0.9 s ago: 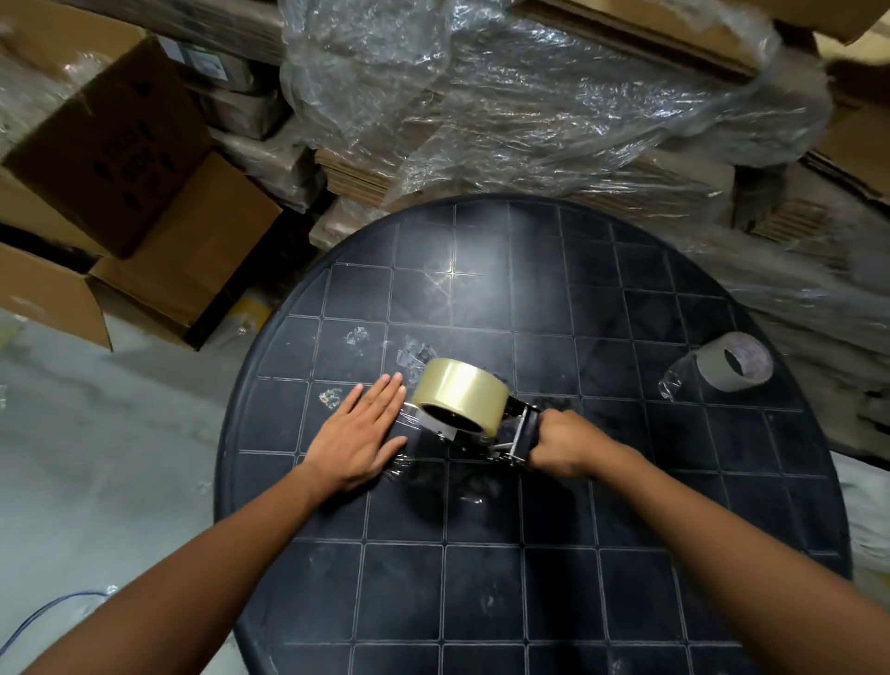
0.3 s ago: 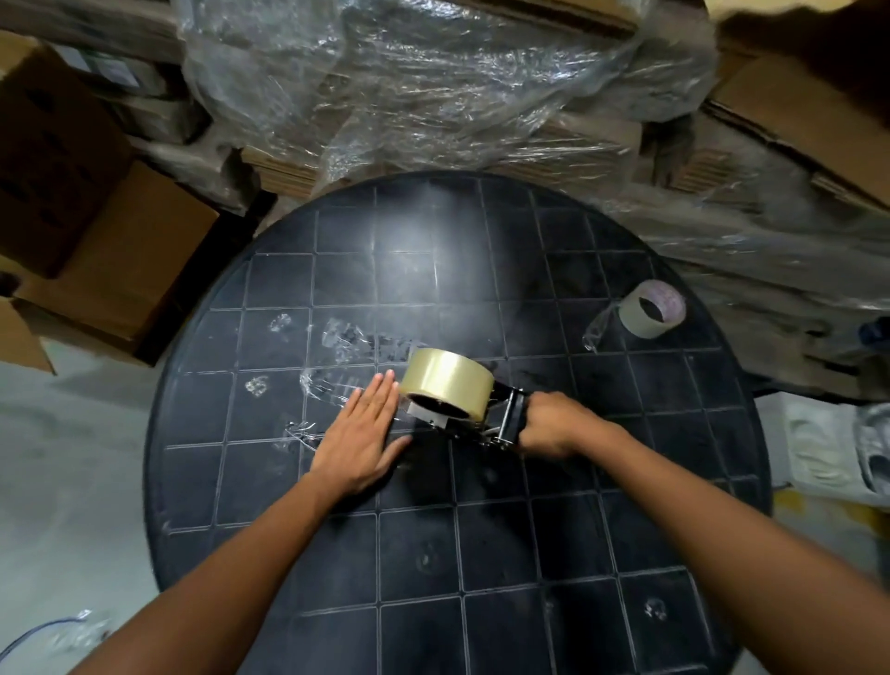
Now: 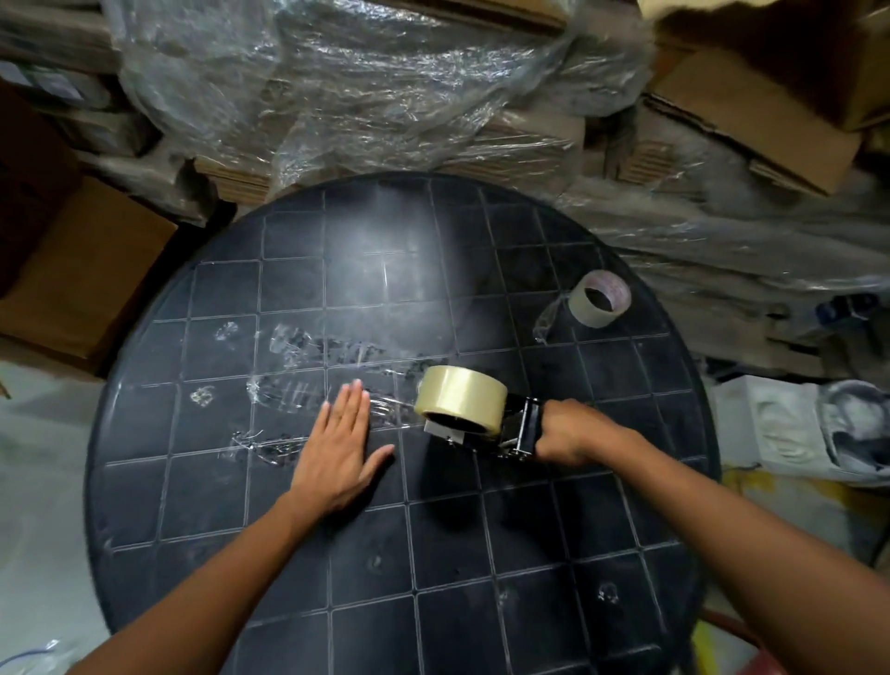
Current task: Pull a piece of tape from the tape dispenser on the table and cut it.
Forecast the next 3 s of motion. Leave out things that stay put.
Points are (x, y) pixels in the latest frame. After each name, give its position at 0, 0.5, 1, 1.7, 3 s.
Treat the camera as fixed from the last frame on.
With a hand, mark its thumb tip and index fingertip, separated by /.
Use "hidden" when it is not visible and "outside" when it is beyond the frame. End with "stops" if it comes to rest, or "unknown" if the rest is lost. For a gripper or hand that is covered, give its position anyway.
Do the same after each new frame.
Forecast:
handheld tape dispenser with yellowish roll: (474, 413) (497, 415) (466, 407) (651, 406) (504, 387)
left hand: (393, 442)/(365, 391) (446, 459)/(421, 404) (445, 460)/(420, 411) (443, 459)/(419, 406) (401, 426)/(389, 386)
right hand: (519, 449)/(526, 443) (556, 446)/(566, 438) (551, 441)/(553, 444) (671, 479)/(689, 484) (485, 429)/(526, 435)

